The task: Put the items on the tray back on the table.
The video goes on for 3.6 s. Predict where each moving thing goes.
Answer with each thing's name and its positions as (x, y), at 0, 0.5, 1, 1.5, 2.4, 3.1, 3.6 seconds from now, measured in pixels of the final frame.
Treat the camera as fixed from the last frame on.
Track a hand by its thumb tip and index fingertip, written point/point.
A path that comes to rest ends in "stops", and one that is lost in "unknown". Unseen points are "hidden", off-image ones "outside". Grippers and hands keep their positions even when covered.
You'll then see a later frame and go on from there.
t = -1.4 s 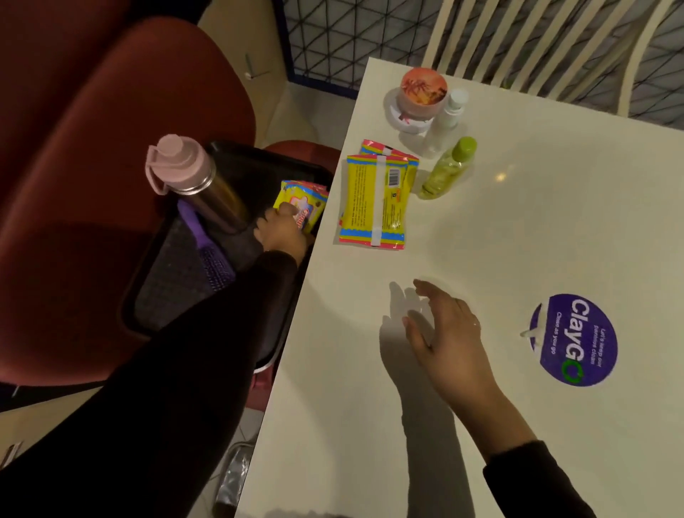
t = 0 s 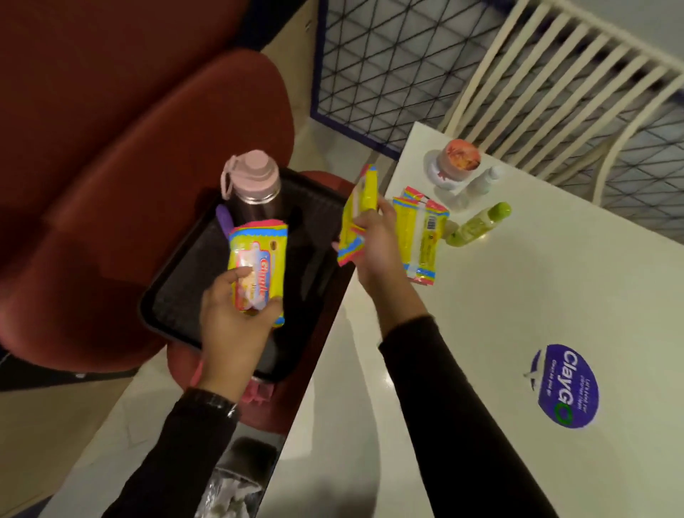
yellow wipes pack: (258, 270) (427, 229) hidden hidden hidden hidden hidden
yellow wipes pack: (358, 215) (610, 308) (415, 217) (429, 215) stops
steel bottle with pink lid: (258, 195) (258, 195) (258, 195) (258, 195) (300, 238) (529, 304) (648, 354)
purple hairbrush: (224, 219) (224, 219) (224, 219) (224, 219) (234, 245) (306, 232) outside
left hand: (279, 300)/(253, 270) (435, 250)/(420, 210) (367, 228)/(370, 211) (261, 280)/(273, 268) (263, 283)/(226, 270) (312, 287)/(304, 258) (630, 371)/(610, 247)
right hand: (357, 219)/(367, 197) (659, 352)/(607, 293) (418, 221)/(433, 203) (331, 200)/(356, 159) (288, 235)/(334, 198) (457, 282)/(520, 253) (472, 315)/(581, 256)

